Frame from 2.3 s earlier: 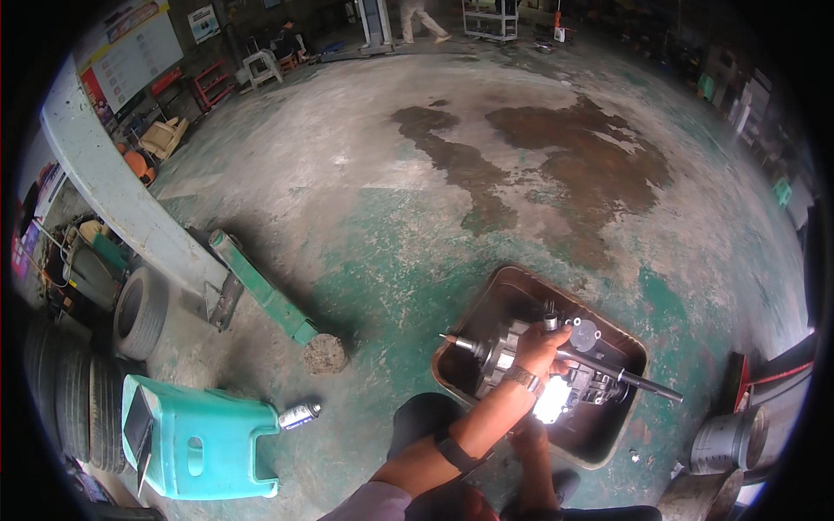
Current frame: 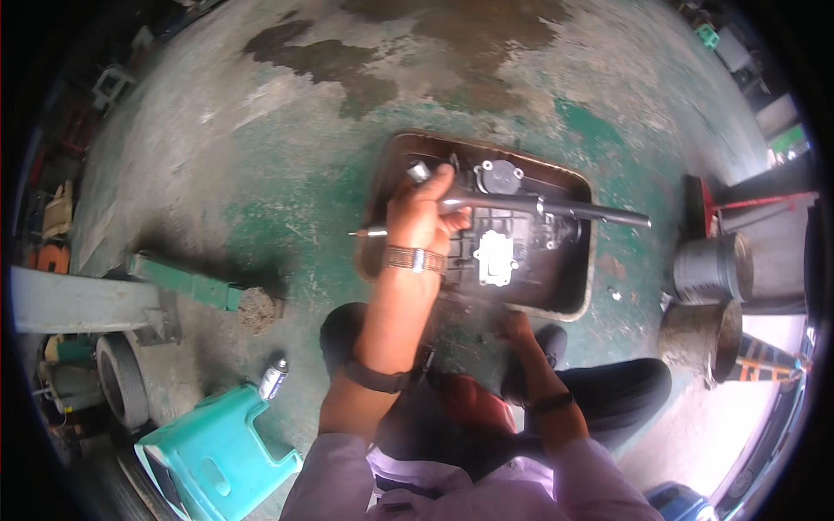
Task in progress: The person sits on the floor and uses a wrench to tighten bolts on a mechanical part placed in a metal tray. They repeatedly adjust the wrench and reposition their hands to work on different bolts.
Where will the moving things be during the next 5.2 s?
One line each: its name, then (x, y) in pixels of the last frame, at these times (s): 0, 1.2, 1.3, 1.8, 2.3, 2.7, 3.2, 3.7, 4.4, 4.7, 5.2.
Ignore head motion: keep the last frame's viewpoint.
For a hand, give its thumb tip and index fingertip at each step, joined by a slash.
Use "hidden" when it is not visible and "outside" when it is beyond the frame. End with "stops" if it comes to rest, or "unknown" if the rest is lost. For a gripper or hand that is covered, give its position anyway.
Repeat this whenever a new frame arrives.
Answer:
long chrome ratchet wrench: (534, 204) (534, 199) (536, 199) (544, 219) (570, 255) (570, 271) (549, 301) (532, 312) (534, 309) (529, 313) (525, 316)
left hand: (445, 166)/(441, 171) (457, 164)/(457, 170) (458, 165)/(459, 170) (482, 175)/(475, 181) (526, 215)/(519, 223) (528, 239)/(527, 248) (518, 270)/(516, 275) (496, 269)/(496, 277) (508, 264)/(504, 277) (499, 265)/(495, 279) (508, 261)/(503, 272)
right hand: (494, 316)/(497, 324) (508, 265)/(506, 268) (507, 266)/(504, 269) (520, 268)/(523, 269) (601, 269)/(604, 261) (612, 292)/(619, 273) (568, 316)/(573, 307) (549, 325)/(551, 325) (542, 329)/(546, 327) (543, 331)/(546, 328) (531, 332)/(530, 330)

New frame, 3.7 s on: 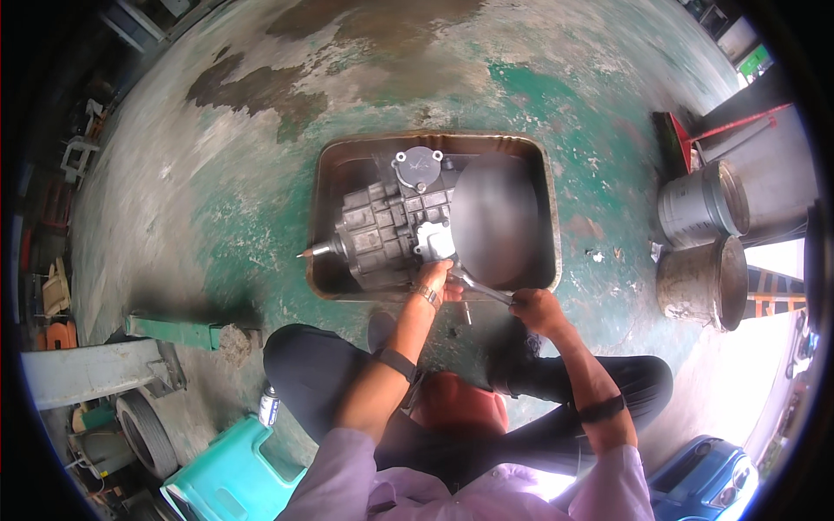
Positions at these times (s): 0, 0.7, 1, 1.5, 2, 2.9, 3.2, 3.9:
long chrome ratchet wrench: (496, 296) (496, 293) (491, 298) (489, 302) (471, 309) (463, 305) (488, 298) (517, 267)
left hand: (450, 259)/(454, 267) (457, 252)/(457, 266) (448, 255)/(449, 269) (455, 249)/(454, 262) (462, 251)/(453, 262) (463, 263)/(452, 256) (469, 258)/(458, 256) (472, 250)/(459, 251)
right hand: (515, 308)/(519, 307) (510, 312)/(514, 310) (510, 314)/(514, 311) (501, 317)/(500, 315) (469, 329)/(473, 323) (463, 328)/(466, 319) (491, 310)/(490, 305) (528, 270)/(543, 263)

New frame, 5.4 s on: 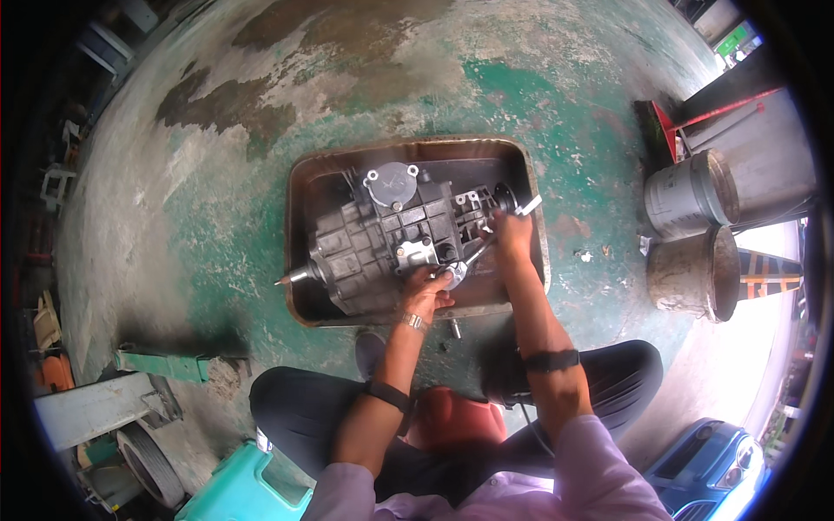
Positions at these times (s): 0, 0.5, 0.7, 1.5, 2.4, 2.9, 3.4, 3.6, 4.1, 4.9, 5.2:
long chrome ratchet wrench: (490, 241) (480, 310) (476, 316) (432, 221) (476, 318) (479, 315) (495, 292) (501, 260) (431, 219) (344, 147) (324, 164)
left hand: (449, 275)/(444, 271) (449, 274)/(446, 272) (453, 276)/(447, 271) (444, 281)/(446, 271) (440, 284)/(439, 273) (449, 275)/(446, 275) (452, 273)/(447, 270) (452, 276)/(446, 270) (457, 280)/(452, 270) (403, 198)/(405, 203) (392, 204)/(394, 205)
right hand: (498, 215)/(500, 209) (488, 312)/(487, 307) (488, 316)/(485, 311) (414, 204)/(424, 198) (492, 322)/(484, 316) (493, 320)/(481, 315) (511, 289)/(505, 287) (512, 244)/(505, 245) (422, 211)/(428, 208) (457, 261)/(462, 263) (453, 276)/(449, 266)

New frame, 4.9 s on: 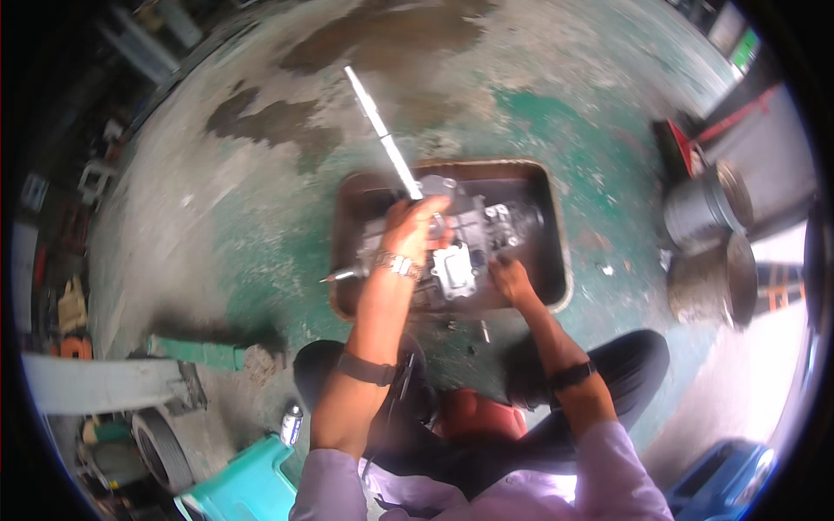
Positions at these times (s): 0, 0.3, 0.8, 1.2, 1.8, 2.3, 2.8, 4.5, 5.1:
long chrome ratchet wrench: (395, 156) (378, 169) (357, 167) (364, 165) (362, 173) (351, 173) (504, 243) (500, 318) (506, 317)
left hand: (441, 198)/(443, 205) (433, 201)/(434, 205) (419, 189)/(427, 196) (419, 185)/(431, 195) (423, 191)/(430, 201) (420, 206)/(427, 209) (464, 281)/(460, 272) (472, 289)/(479, 279) (475, 285)/(481, 276)
right hand: (487, 268)/(492, 271) (484, 284)/(481, 275) (474, 292)/(472, 281) (467, 298)/(469, 282) (457, 304)/(469, 279) (485, 281)/(487, 278) (546, 246)/(537, 238) (523, 333)/(502, 332) (527, 330)/(510, 330)

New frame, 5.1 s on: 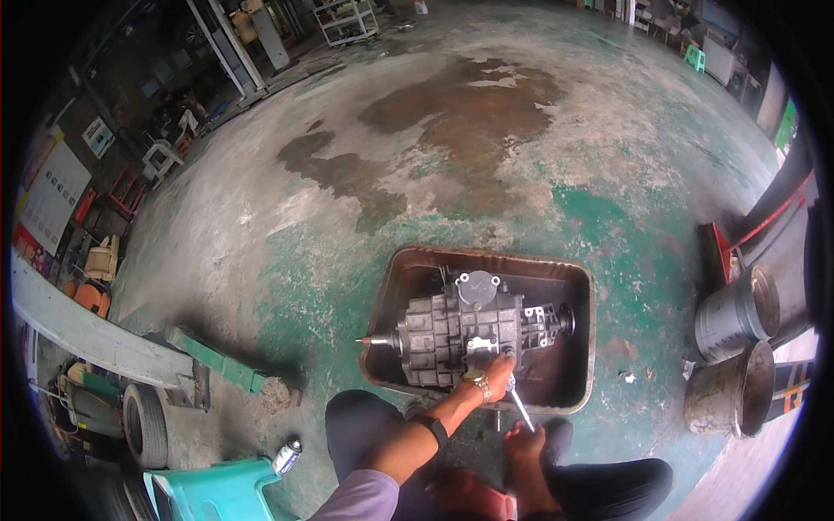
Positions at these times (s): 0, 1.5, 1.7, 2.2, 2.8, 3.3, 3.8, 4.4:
long chrome ratchet wrench: (521, 410) (534, 405) (528, 410) (540, 400) (547, 343) (484, 333) (456, 369) (474, 349)
left hand: (499, 377)/(507, 369) (522, 367)/(498, 371) (523, 366)/(496, 372) (524, 366)/(497, 369) (518, 363)/(508, 372) (520, 370)/(511, 366) (513, 373)/(512, 387) (521, 368)/(515, 373)
right hand: (539, 425)/(523, 423) (557, 411)/(543, 409) (547, 421)/(531, 418) (565, 402)/(555, 403) (563, 318)/(557, 325) (467, 320)/(478, 307) (436, 378)/(441, 366) (454, 336)/(466, 333)

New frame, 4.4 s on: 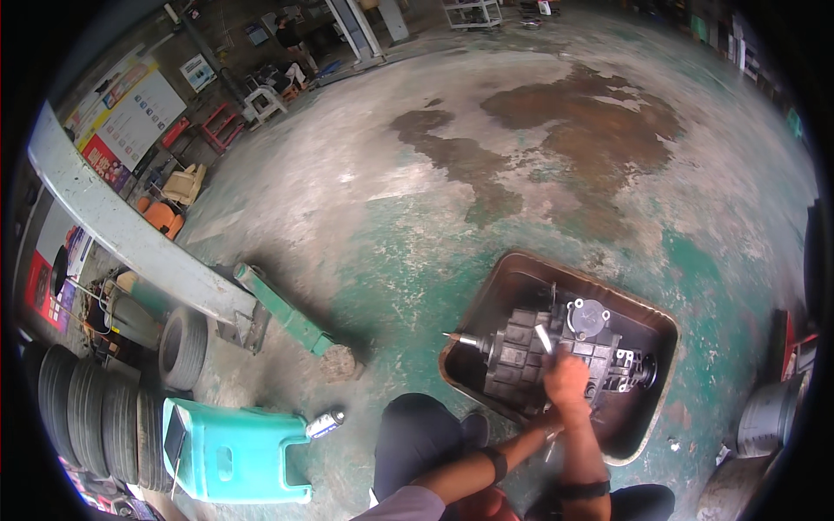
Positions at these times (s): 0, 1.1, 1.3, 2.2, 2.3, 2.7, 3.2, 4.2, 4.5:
long chrome ratchet wrench: (558, 375) (579, 448) (578, 450) (622, 421) (630, 398) (591, 358) (545, 372) (583, 445) (566, 445)
right hand: (547, 358)/(559, 358) (583, 462)/(577, 456) (581, 466)/(573, 456) (627, 420)/(634, 419) (645, 386)/(641, 385) (583, 350)/(590, 347) (534, 373)/(543, 364) (592, 455)/(590, 451) (566, 457)/(561, 452)

